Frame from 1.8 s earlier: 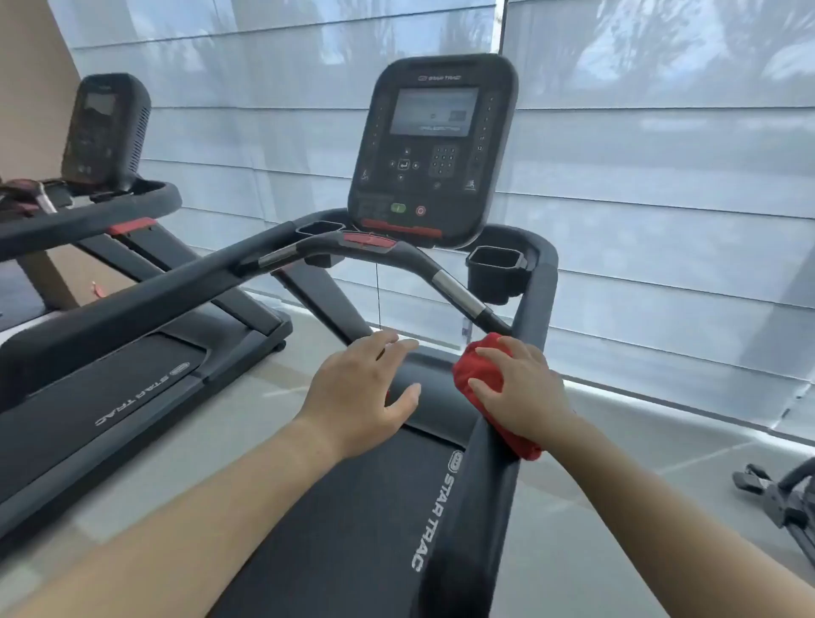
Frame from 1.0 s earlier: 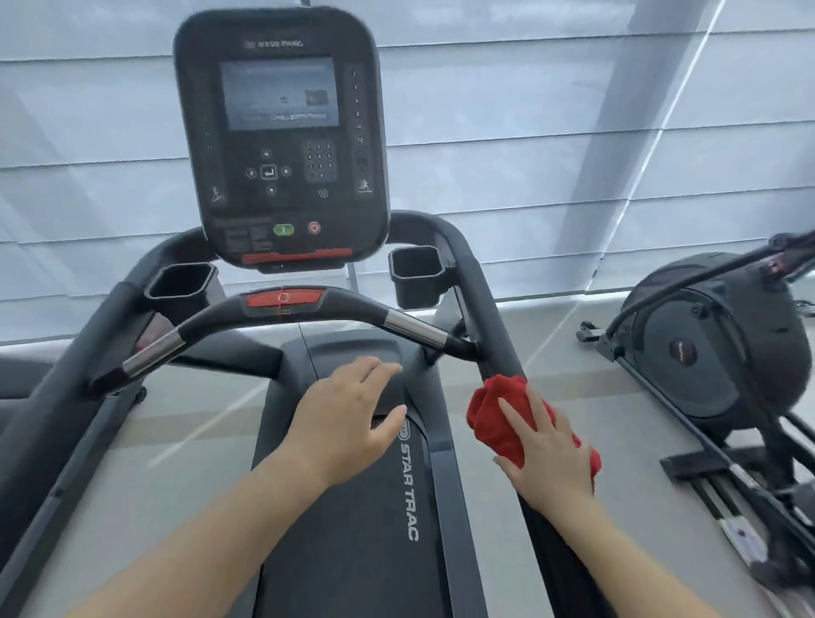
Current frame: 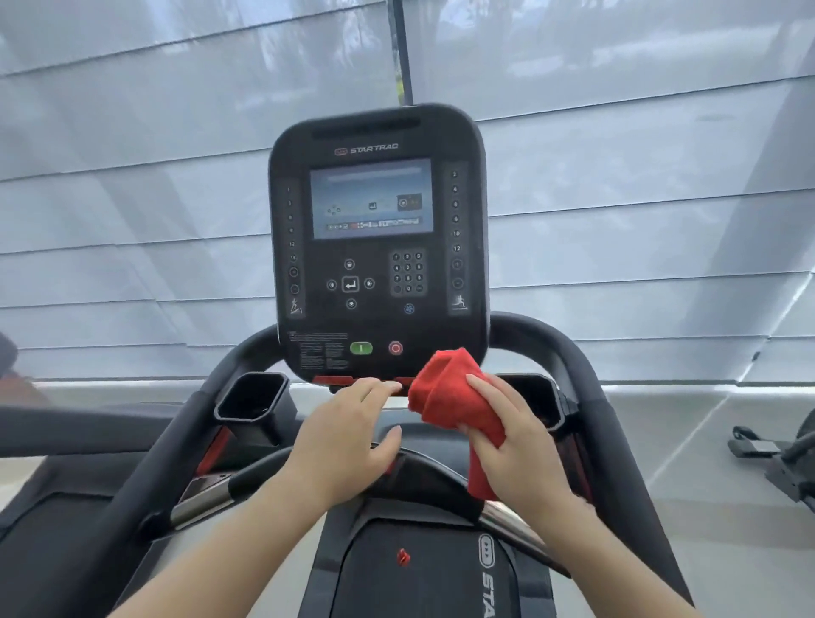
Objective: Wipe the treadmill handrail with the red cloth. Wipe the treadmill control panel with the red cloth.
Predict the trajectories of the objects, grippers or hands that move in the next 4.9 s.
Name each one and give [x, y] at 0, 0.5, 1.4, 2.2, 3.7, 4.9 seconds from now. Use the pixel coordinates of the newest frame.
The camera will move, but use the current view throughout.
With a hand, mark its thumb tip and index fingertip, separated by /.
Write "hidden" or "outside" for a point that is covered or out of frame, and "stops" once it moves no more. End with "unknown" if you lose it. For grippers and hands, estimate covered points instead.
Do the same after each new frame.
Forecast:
red cloth: [461, 403] [382, 347] [346, 178] [348, 159] [366, 145] [400, 127]
left hand: [400, 426]/[403, 383] [317, 365]/[323, 350] [289, 188]/[292, 171] [293, 192]/[294, 164] [308, 177]/[308, 149] [340, 160]/[337, 128]
right hand: [464, 429]/[465, 376] [383, 363]/[384, 326] [345, 205]/[341, 167] [341, 178]/[348, 146] [361, 157]/[366, 126] [389, 135]/[395, 106]

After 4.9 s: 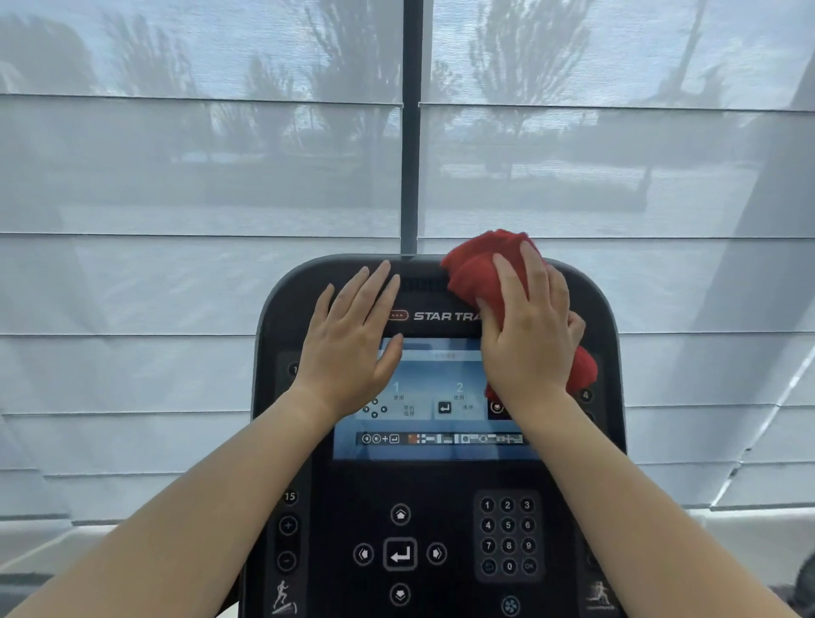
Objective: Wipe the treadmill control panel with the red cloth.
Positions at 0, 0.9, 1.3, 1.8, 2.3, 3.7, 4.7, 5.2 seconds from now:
red cloth: [503, 293] [560, 299] [565, 307] [566, 336] [446, 363] [368, 367] [312, 374] [329, 510]
left hand: [399, 332]/[392, 277] [457, 309]/[454, 264] [454, 310]/[453, 264] [451, 313]/[451, 269] [314, 371]/[304, 322] [286, 422]/[272, 354] [253, 513]/[248, 441] [249, 542]/[247, 466]
right hand: [483, 302]/[498, 261] [544, 303]/[560, 263] [545, 312]/[562, 271] [546, 347]/[561, 304] [425, 393]/[427, 343] [359, 388]/[355, 343] [299, 399]/[299, 350] [319, 539]/[318, 481]

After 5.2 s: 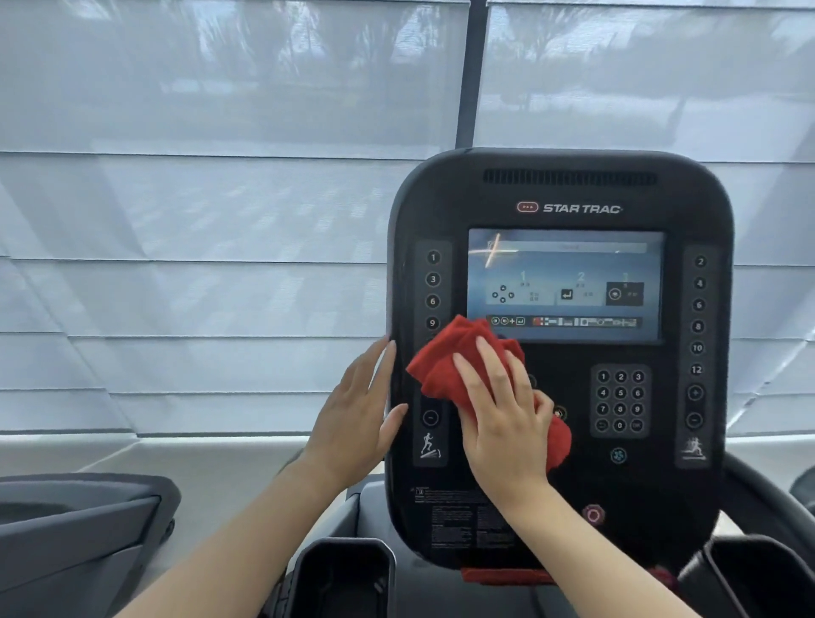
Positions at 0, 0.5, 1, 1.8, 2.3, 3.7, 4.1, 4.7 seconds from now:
red cloth: [472, 376] [496, 391] [506, 416] [559, 419] [582, 433] [633, 452] [646, 419] [649, 417]
left hand: [404, 400]/[390, 343] [417, 398]/[415, 338] [419, 406]/[417, 348] [453, 419]/[461, 365] [480, 425]/[474, 372] [537, 566]/[543, 515] [537, 565]/[543, 514] [572, 480]/[566, 425]
right hand: [464, 398]/[460, 353] [482, 410]/[488, 366] [494, 435]/[500, 392] [545, 438]/[553, 396] [569, 459]/[571, 413] [624, 478]/[622, 436] [634, 443]/[634, 402] [639, 441]/[639, 398]

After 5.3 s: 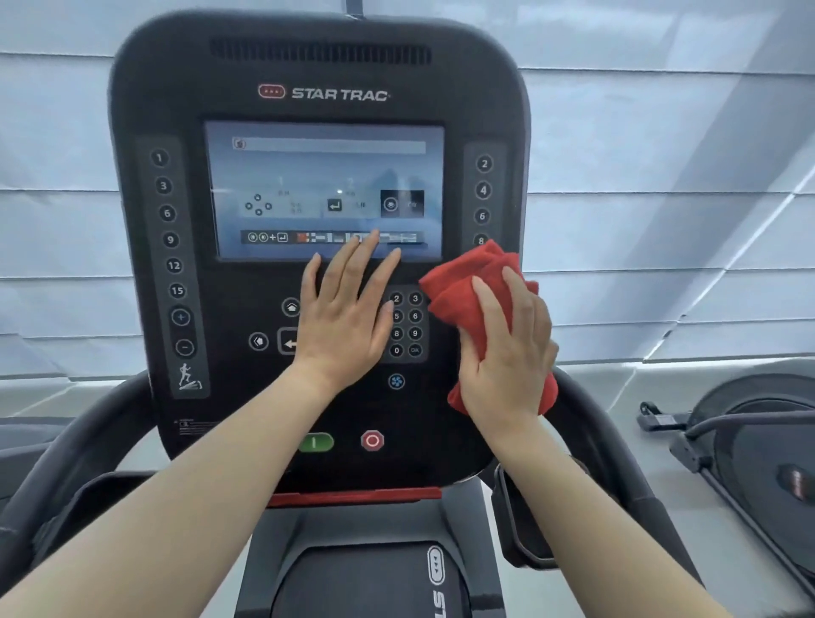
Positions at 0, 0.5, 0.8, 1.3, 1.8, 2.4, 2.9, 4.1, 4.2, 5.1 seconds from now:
red cloth: [481, 305] [447, 336] [412, 411] [368, 384] [304, 323] [252, 313] [248, 426] [327, 421] [354, 417] [439, 427]
left hand: [385, 303]/[388, 251] [360, 334]/[363, 283] [310, 442]/[310, 387] [283, 463]/[277, 403] [208, 382]/[190, 324] [190, 392]/[164, 328] [178, 479]/[158, 409] [223, 483]/[224, 412] [247, 490]/[255, 420] [360, 453]/[371, 393]
right hand: [464, 323]/[477, 282] [436, 360]/[435, 316] [405, 437]/[393, 393] [362, 410]/[346, 365] [293, 355]/[283, 302] [244, 344]/[232, 295] [244, 454]/[226, 410] [331, 444]/[310, 401] [354, 441]/[341, 397] [432, 452]/[425, 409]

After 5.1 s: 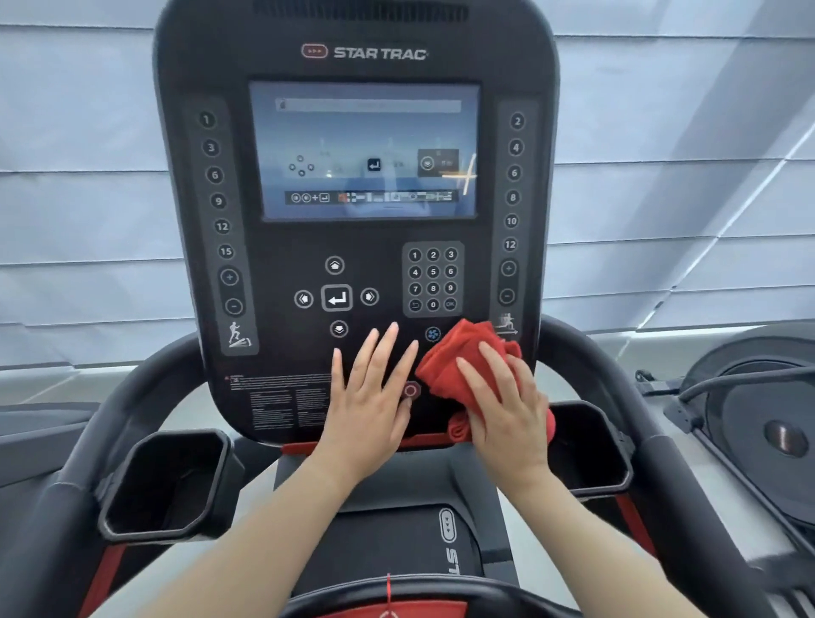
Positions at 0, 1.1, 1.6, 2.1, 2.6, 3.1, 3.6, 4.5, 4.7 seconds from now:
red cloth: [476, 373] [473, 364] [370, 380] [303, 372] [256, 374] [255, 367] [311, 470] outside outside
left hand: [402, 400]/[410, 345] [388, 425]/[394, 370] [297, 463]/[281, 405] [209, 439]/[196, 378] [185, 416]/[180, 354] [184, 425]/[178, 359] [226, 483]/[215, 406] outside outside
right hand: [470, 396]/[463, 357] [467, 388]/[458, 347] [363, 404]/[344, 367] [301, 399]/[277, 356] [251, 394]/[239, 354] [253, 385]/[253, 341] [302, 450]/[307, 397] outside outside

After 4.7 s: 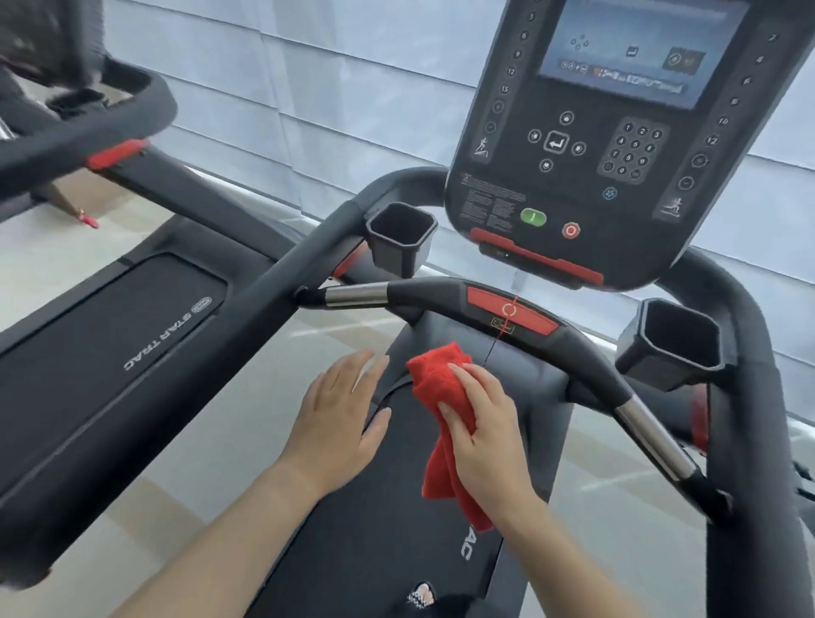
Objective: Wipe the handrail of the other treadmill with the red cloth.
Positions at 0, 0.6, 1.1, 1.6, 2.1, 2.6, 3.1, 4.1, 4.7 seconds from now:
red cloth: [451, 420] [71, 529] outside outside outside outside outside outside outside
left hand: [385, 409]/[382, 361] outside outside outside outside outside outside outside outside
right hand: [444, 402]/[446, 367] [60, 506]/[62, 457] outside outside outside outside outside outside outside

